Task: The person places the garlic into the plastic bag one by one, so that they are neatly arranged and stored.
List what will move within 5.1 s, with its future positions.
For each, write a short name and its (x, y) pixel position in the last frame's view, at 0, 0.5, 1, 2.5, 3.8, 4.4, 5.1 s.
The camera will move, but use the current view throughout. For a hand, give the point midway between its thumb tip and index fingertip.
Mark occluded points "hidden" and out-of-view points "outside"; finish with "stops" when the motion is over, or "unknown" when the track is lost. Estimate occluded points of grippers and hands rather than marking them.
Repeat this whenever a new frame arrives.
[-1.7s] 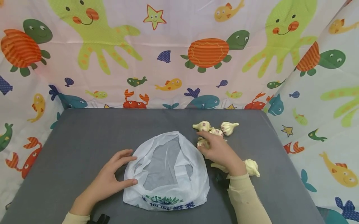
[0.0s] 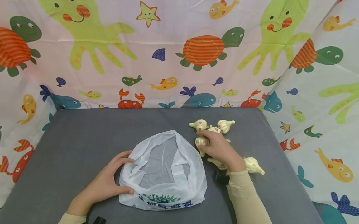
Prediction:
garlic bulb: (201, 142) (203, 141) (200, 141) (190, 147) (182, 152) (180, 154) (178, 155)
right hand: (199, 139) (200, 137) (197, 138) (186, 144) (179, 149) (176, 152) (175, 153)

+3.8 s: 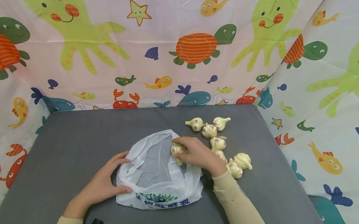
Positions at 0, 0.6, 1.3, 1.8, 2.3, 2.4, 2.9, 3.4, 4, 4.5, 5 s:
right hand: (175, 148) (172, 151) (171, 152) (171, 152) (171, 151) (170, 151) (172, 147) (186, 135) (201, 128) (206, 127) (207, 127)

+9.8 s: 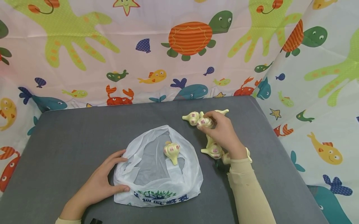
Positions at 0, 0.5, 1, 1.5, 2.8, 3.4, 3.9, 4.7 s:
garlic bulb: (205, 123) (203, 125) (201, 126) (199, 127) (189, 134) (183, 138) (180, 140) (174, 147)
right hand: (202, 123) (201, 125) (199, 125) (198, 126) (188, 136) (183, 140) (179, 142) (173, 148)

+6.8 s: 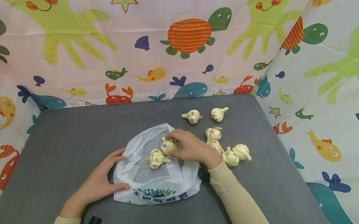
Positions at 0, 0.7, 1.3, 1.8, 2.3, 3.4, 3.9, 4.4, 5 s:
right hand: (169, 146) (173, 137) (183, 129) (194, 121) (192, 116) (190, 117) (191, 119) stops

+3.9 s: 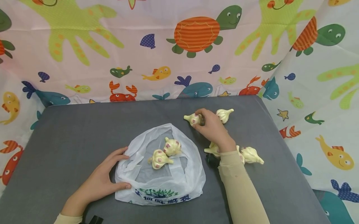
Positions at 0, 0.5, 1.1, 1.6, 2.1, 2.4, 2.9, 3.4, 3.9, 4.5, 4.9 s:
garlic bulb: (195, 119) (194, 120) (195, 118) (195, 118) (193, 121) (191, 121) (188, 123) (185, 127) (184, 130) (181, 133) (179, 134)
right hand: (196, 120) (197, 120) (198, 118) (198, 119) (196, 121) (194, 122) (192, 124) (190, 127) (188, 130) (185, 133) (183, 134)

